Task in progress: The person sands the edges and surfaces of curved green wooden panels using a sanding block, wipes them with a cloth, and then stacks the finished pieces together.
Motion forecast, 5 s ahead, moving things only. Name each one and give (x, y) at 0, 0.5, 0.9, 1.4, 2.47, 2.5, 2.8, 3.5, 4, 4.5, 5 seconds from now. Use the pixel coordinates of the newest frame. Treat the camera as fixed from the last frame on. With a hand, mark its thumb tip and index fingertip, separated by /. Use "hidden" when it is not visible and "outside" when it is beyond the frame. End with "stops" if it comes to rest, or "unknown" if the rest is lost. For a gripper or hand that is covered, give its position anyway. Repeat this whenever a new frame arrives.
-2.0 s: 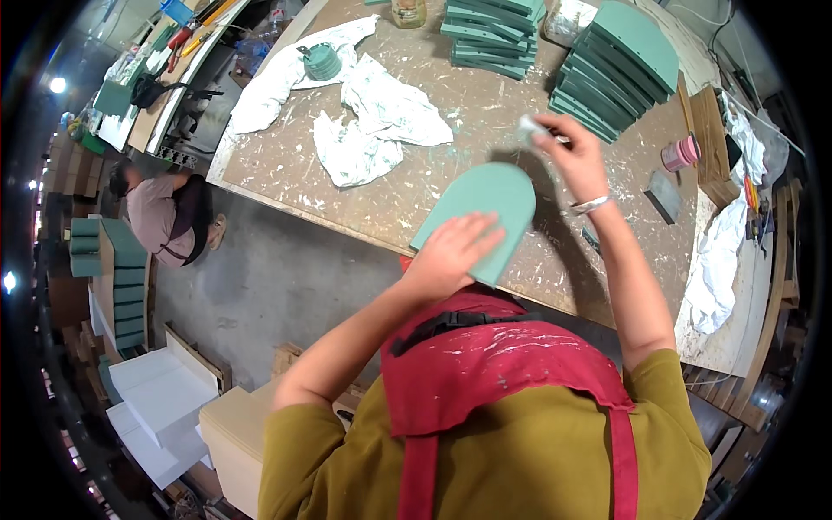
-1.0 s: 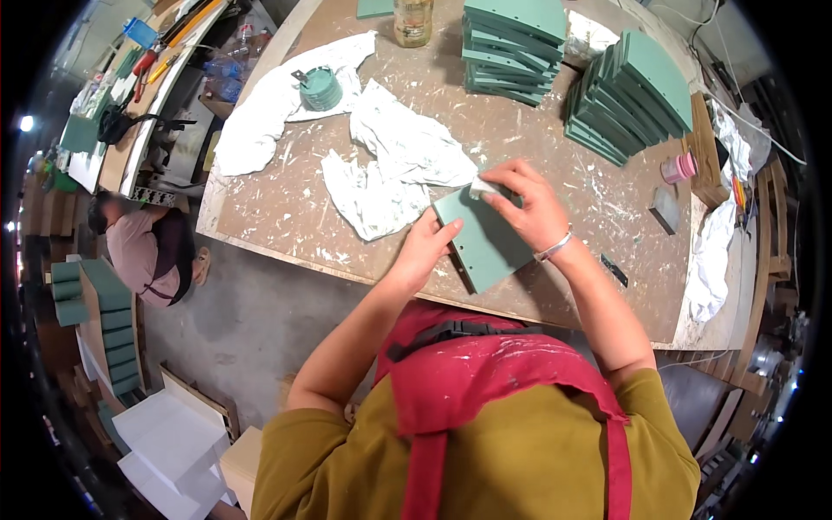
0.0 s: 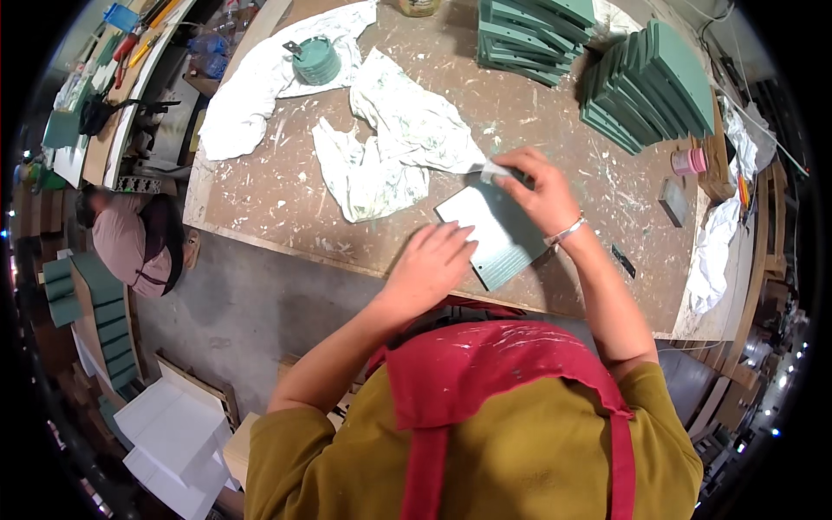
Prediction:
small gray sanding block: (493, 173) (525, 176) (488, 182) (446, 201) (460, 184) (459, 183) (451, 188) (526, 161) (524, 160) (491, 166) (552, 181)
left hand: (462, 266)/(473, 243) (446, 198)/(433, 198) (470, 256)/(478, 237) (457, 260)/(474, 238) (468, 268)/(476, 237) (468, 268)/(476, 238) (466, 267)/(475, 238) (464, 266)/(474, 240) (474, 261)/(485, 234) (488, 242)/(501, 220) (487, 241)/(503, 222)
right hand: (500, 181)/(497, 163) (529, 181)/(526, 168) (495, 191)/(491, 172) (459, 206)/(449, 195) (476, 194)/(471, 182) (467, 200)/(462, 185) (460, 203)/(452, 189) (525, 167)/(526, 164) (531, 166)/(535, 164) (498, 173)/(495, 164) (556, 185)/(557, 179)

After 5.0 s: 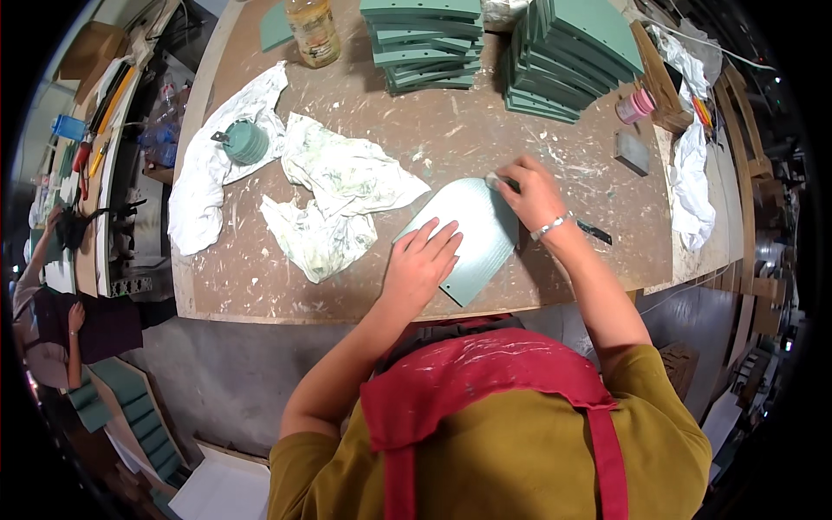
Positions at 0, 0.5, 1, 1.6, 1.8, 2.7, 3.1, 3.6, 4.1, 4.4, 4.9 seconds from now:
green arched wooden panel: (460, 238) (456, 236) (459, 233) (456, 259) (456, 275) (455, 280) stops
small gray sanding block: (495, 182) (514, 206) (519, 230) (534, 268) (527, 297) (505, 307) (461, 364) (539, 303) (465, 228) (431, 246) (488, 222)
left hand: (449, 260)/(458, 238) (442, 259)/(454, 238) (443, 257)/(457, 232) (477, 271)/(490, 235) (478, 292)/(492, 258) (478, 293)/(495, 266) (480, 293)/(496, 265) (477, 293)/(492, 268) (496, 320)/(500, 272) stops
right hand: (500, 185)/(500, 178) (521, 212)/(520, 201) (523, 242)/(526, 227) (534, 284)/(540, 256) (528, 309)/(536, 285) (504, 320)/(517, 301) (463, 374)/(474, 358) (535, 316)/(547, 296) (469, 242)/(465, 225) (441, 252)/(435, 240) (491, 233)/(491, 217)

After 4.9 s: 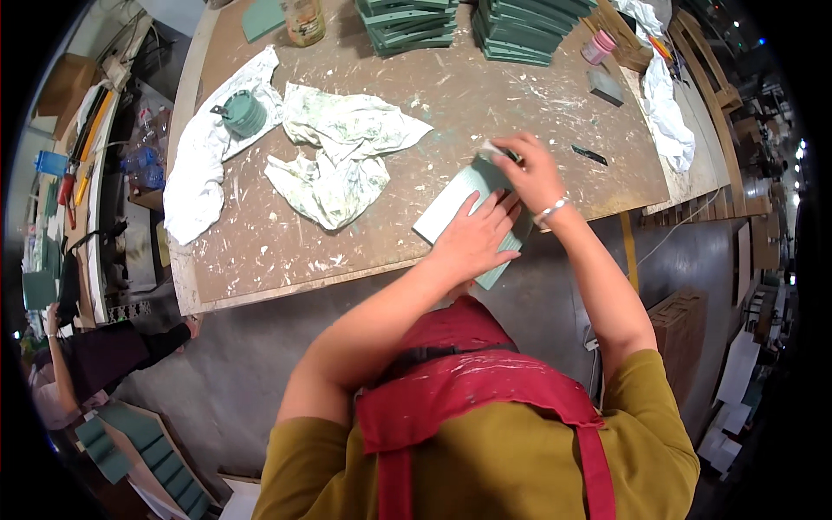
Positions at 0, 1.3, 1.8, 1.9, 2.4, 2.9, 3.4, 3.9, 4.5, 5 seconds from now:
green arched wooden panel: (473, 220) (463, 194) (444, 226) (444, 230) (443, 231) (445, 226) (446, 221) (448, 215) (447, 211) (447, 228)
small gray sanding block: (490, 152) (518, 225) (518, 221) (512, 222) (499, 270) (499, 262) (500, 272) (497, 271) (460, 297) (534, 238)
left hand: (515, 248)/(513, 203) (479, 202)/(479, 164) (463, 234)/(481, 202) stops
right hand: (496, 162)/(493, 147) (523, 233)/(525, 213) (524, 237)/(525, 212) (519, 237)/(518, 213) (508, 283)/(502, 260) (503, 275)/(505, 245) (506, 284)/(508, 258) (496, 286)/(505, 262) (462, 308)/(468, 284) (535, 252)/(541, 225)

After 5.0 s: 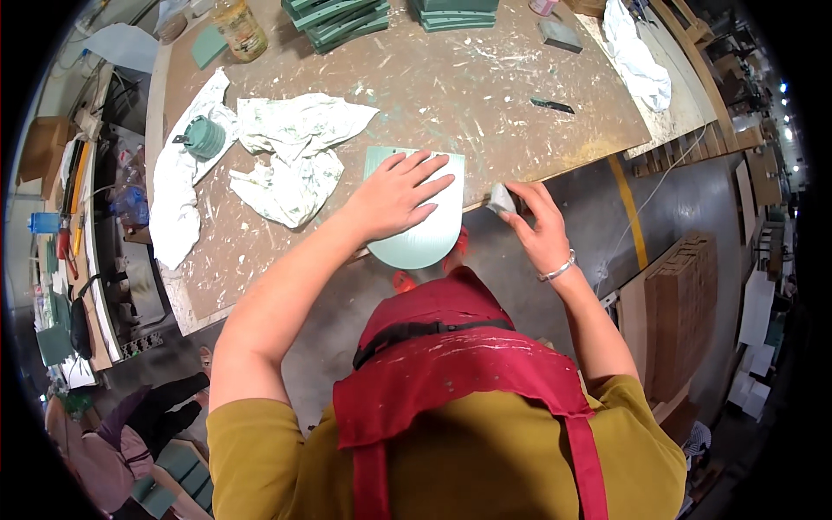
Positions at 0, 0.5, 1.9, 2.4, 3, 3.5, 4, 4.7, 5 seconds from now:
small gray sanding block: (501, 200) (468, 191) (235, 103) (238, 90) (224, 111) stops
plain white cloth: (178, 173) (178, 173) (178, 173) (178, 173) (185, 186) (177, 177) (189, 148) (210, 150) (210, 150)
left hand: (431, 206)/(450, 174) (428, 208)/(442, 169) (439, 241)/(431, 206) (178, 215)/(171, 205) (165, 239)/(158, 241) (116, 185)/(123, 183) (242, 158)/(238, 139) (354, 251)/(352, 220) (382, 290)/(390, 238)
right hand: (508, 215)/(509, 185) (475, 206)/(476, 181) (242, 108)/(246, 95) (242, 96)/(246, 82) (227, 103)/(230, 94) (426, 61)/(420, 62) (481, 98)/(475, 95) (572, 128)/(569, 99) (573, 105)/(567, 86)

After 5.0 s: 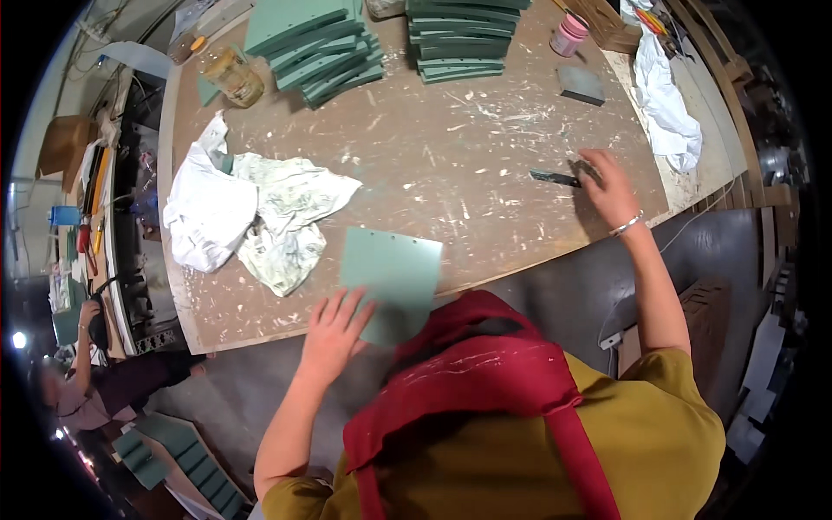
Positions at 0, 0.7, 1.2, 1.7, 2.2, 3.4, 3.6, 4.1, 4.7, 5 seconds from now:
green arched wooden panel: (389, 285) (428, 216) (428, 216) (428, 216) (428, 216) (440, 215) (421, 219) stops
green-stained white rag: (289, 216) (290, 197) (348, 202) (523, 147) (548, 153) (541, 168) (500, 180) (304, 239) (330, 404) (333, 321)
thin black scraper blade: (556, 178) (563, 178) (608, 147) stops
left hand: (361, 345)/(370, 304) (304, 265)/(279, 246) (326, 220)/(314, 207) (354, 208)/(348, 181) (353, 204)/(344, 169) (433, 203)/(427, 163) (461, 185)/(462, 163) (192, 348)/(192, 320) (307, 485)/(291, 481) (360, 403)/(357, 386)
right hand: (586, 177)/(583, 155) (569, 186)/(569, 175) (558, 161)/(551, 144) (549, 148)/(547, 131) (553, 176)/(556, 161) (549, 175)/(543, 160) (536, 178)/(506, 165) (413, 160)/(395, 162) (356, 379)/(332, 366) (337, 339)/(313, 325)

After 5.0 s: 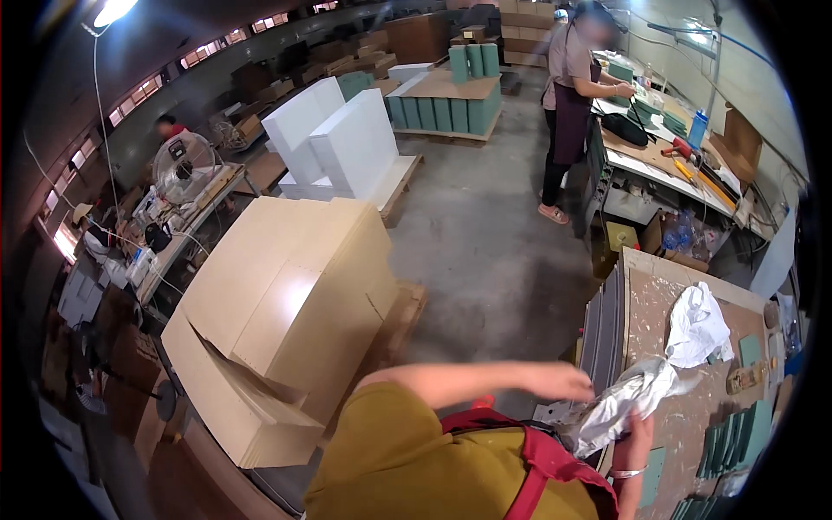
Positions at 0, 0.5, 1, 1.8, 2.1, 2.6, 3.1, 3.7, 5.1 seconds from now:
green-stained white rag: (624, 402) (608, 384) (539, 363) (605, 398) (645, 409) (639, 429) (613, 492) (646, 514) (673, 462)
left hand: (588, 400)/(583, 397) (595, 369)/(588, 365) (505, 334)/(503, 349) (651, 362)/(654, 346) (639, 334)/(642, 328) (656, 384)/(657, 408) (687, 452)/(681, 460) (768, 387)/(761, 385) (730, 408)/(720, 424)
right hand: (635, 410)/(637, 392) (630, 408)/(634, 380) (621, 369)/(621, 349) (650, 379)/(632, 363) (677, 421)/(676, 405) (643, 461)/(650, 447) (621, 496)/(627, 481) (653, 518)/(659, 517) (686, 461)/(687, 457)

